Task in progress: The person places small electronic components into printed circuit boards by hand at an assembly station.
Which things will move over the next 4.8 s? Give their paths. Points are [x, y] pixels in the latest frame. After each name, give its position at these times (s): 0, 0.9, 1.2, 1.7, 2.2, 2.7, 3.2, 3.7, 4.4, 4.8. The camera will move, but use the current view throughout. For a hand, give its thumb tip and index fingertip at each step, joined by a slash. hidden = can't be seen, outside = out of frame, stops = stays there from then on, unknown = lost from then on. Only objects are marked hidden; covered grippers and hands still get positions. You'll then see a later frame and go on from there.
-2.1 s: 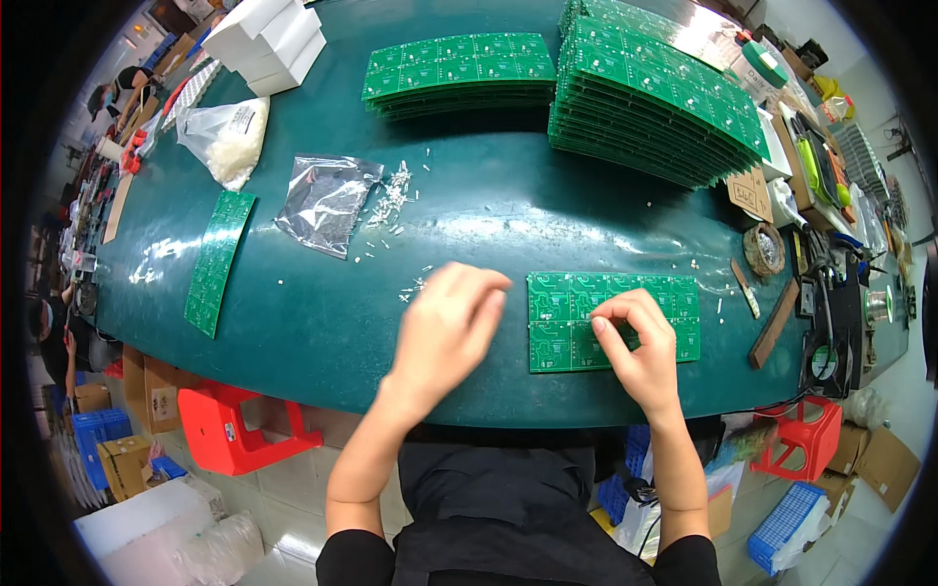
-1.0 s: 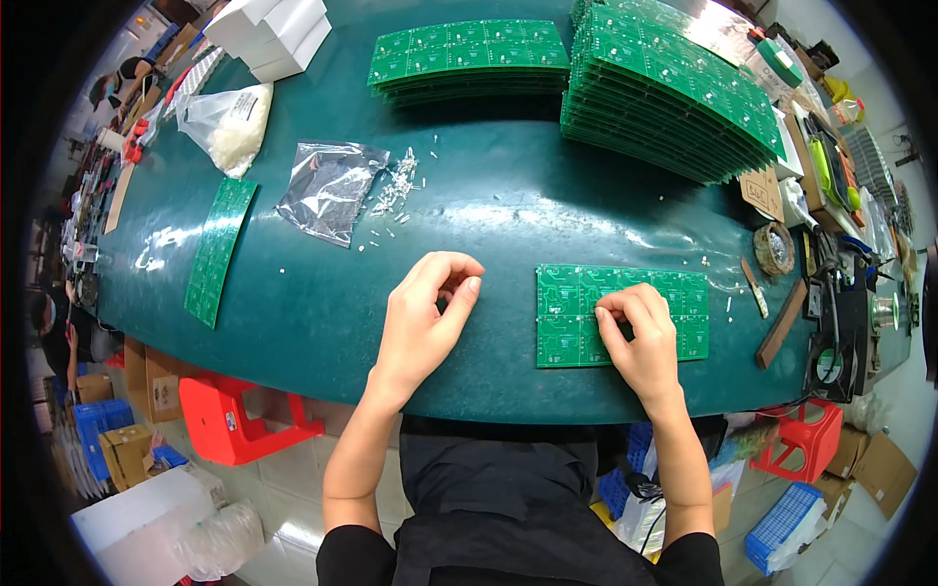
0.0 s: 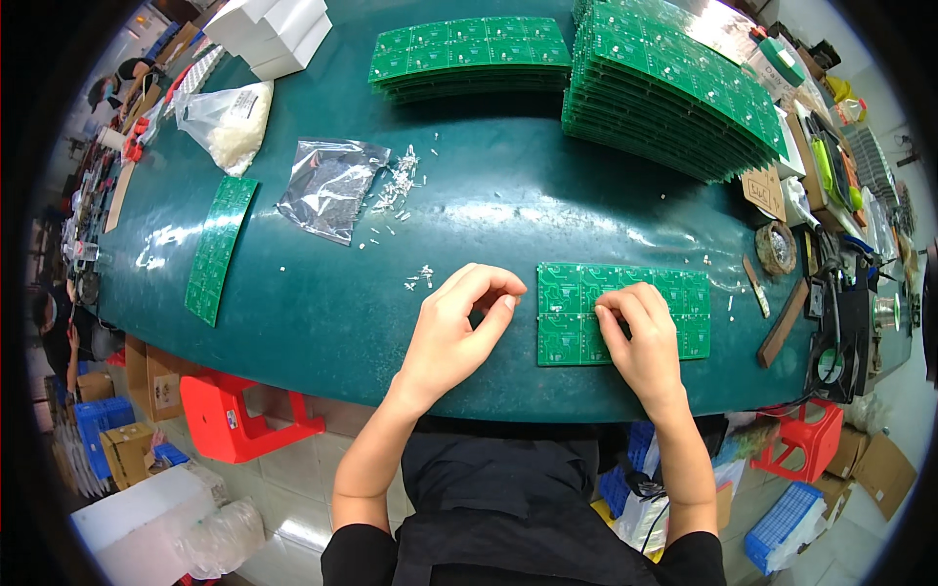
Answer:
small white electronic component: [519, 297] [559, 314] [566, 318] [557, 313] [559, 315] [563, 316] [562, 321] [591, 332] [637, 308] [635, 307]
left hand: [507, 299]/[513, 291] [551, 318]/[556, 298] [559, 319]/[561, 297] [552, 311]/[555, 296] [553, 316]/[558, 300] [555, 318]/[561, 301] [557, 322]/[562, 305] [581, 330]/[582, 298] [413, 276]/[408, 258] [419, 276]/[414, 273]
right hand: [599, 313]/[602, 309] [597, 311]/[599, 304] [597, 313]/[598, 305] [601, 316]/[603, 309] [599, 312]/[601, 306] [601, 314]/[603, 306] [601, 315]/[600, 308] [598, 337]/[600, 322] [639, 311]/[646, 311] [637, 313]/[643, 313]

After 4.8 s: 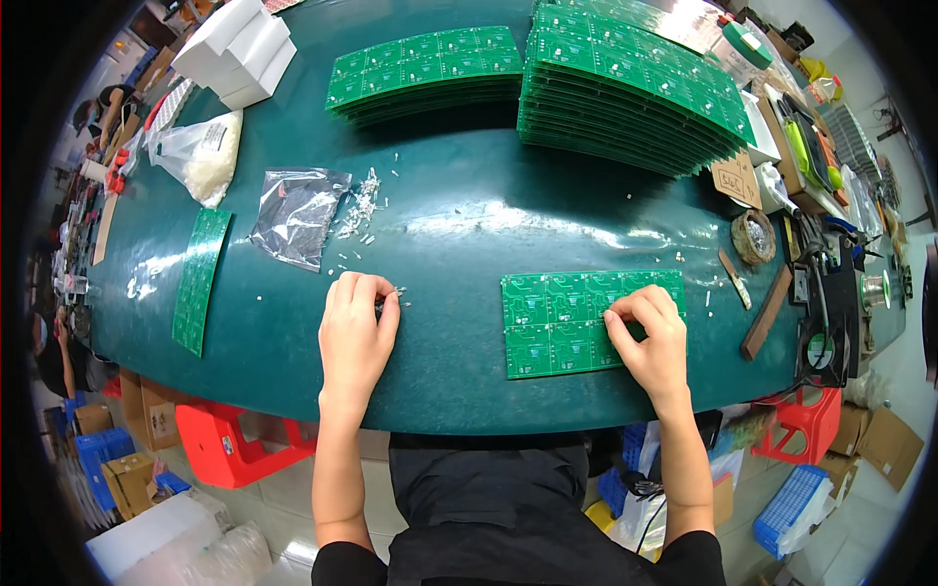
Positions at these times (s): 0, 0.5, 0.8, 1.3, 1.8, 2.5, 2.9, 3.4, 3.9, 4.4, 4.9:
small white electronic component: hidden [405, 290] [416, 295] [470, 310] [524, 326] [578, 336] [611, 345] [636, 311] stops
left hand: [389, 298]/[383, 295] [399, 292]/[397, 284] [409, 297]/[411, 286] [462, 312]/[464, 301] [514, 325]/[518, 313] [575, 332]/[581, 319] [605, 344]/[606, 334] [594, 350]/[592, 341] stops
right hand: [609, 317]/[615, 317] [606, 315]/[613, 312] [607, 316]/[612, 311] [610, 319]/[615, 312] [607, 316]/[610, 311] [586, 353]/[590, 341] [616, 349]/[625, 339] [643, 314]/[648, 310] stops

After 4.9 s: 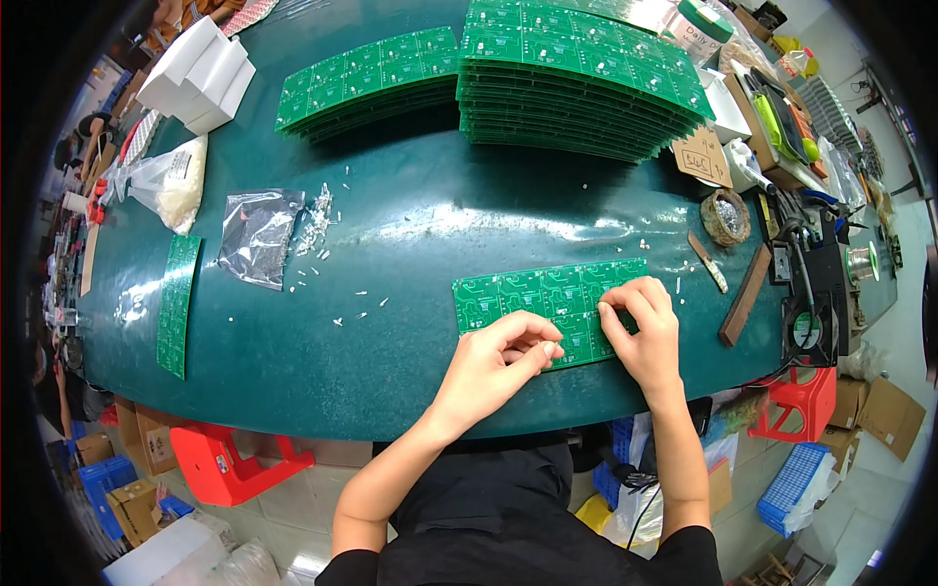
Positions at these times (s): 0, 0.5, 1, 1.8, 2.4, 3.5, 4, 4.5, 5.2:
small white electronic component: hidden hidden [562, 354] [585, 339] [634, 300] stops
small white electronic component: hidden hidden hidden hidden hidden [541, 368] [496, 382] [490, 374] [489, 374]
left hand: [551, 348]/[554, 335] [549, 345]/[555, 334] [556, 351]/[554, 322] [556, 354]/[555, 352] [552, 354]/[550, 349] [536, 369]/[535, 329] [491, 389]/[487, 378] [472, 384]/[471, 328] [473, 378]/[471, 331]
right hand: [603, 308]/[608, 303] [607, 307]/[607, 302] [567, 355]/[572, 346] [594, 336]/[600, 329] [639, 302]/[643, 298] [549, 368]/[550, 357] [505, 382]/[507, 375] [500, 375]/[500, 370] [501, 375]/[500, 371]

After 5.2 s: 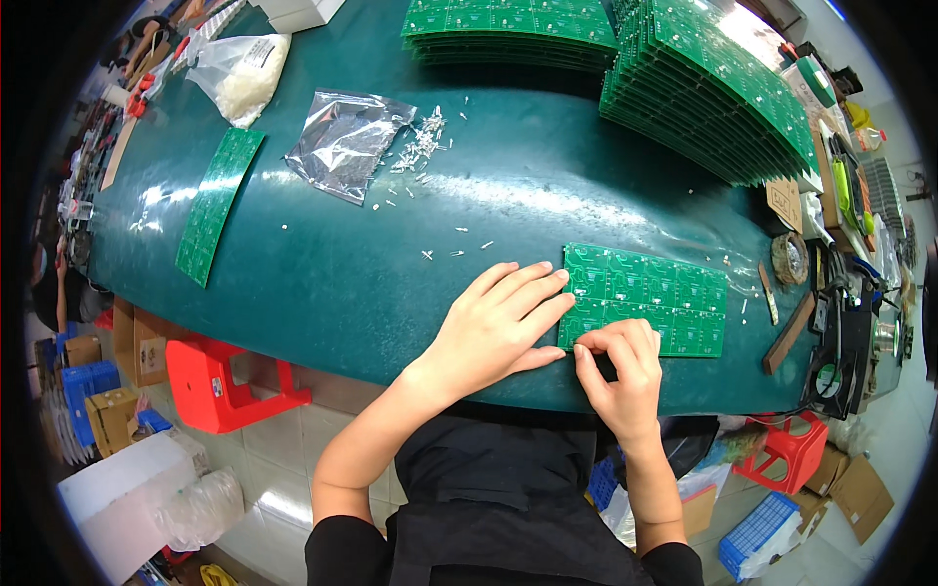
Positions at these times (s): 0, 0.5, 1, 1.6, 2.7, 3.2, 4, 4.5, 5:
small white electronic component: hidden hidden hidden hidden [639, 347] [618, 349] stops
left hand: [551, 347]/[567, 299] [555, 347]/[567, 298] [557, 351]/[567, 297] [480, 250]/[481, 237] [591, 358]/[600, 326] [556, 351]/[577, 308] [560, 346]/[575, 307] [566, 339]/[577, 305] [534, 305]/[543, 274]
right hand: [580, 349]/[584, 346] [583, 348]/[587, 342] [578, 351]/[580, 340] [622, 351]/[622, 336] [634, 350]/[642, 346] [618, 351]/[625, 347] [616, 352]/[622, 344] [613, 349]/[619, 339] [642, 357]/[647, 342]

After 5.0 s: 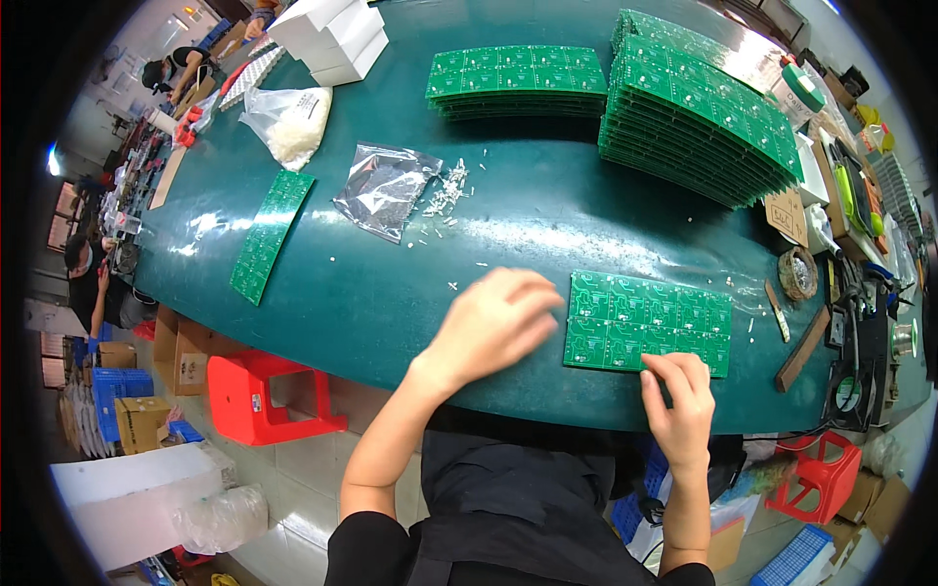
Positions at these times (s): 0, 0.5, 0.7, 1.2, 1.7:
small white electronic component: hidden [546, 297] [623, 377] [640, 391] [646, 388]
left hand: [544, 329]/[551, 301] [541, 299]/[535, 299] [615, 375]/[614, 377] [630, 394]/[631, 382] [637, 395]/[640, 380]
right hand: [646, 376]/[649, 359] [638, 377]/[643, 360] [629, 378]/[633, 363] [643, 390]/[652, 385] [644, 393]/[653, 387]

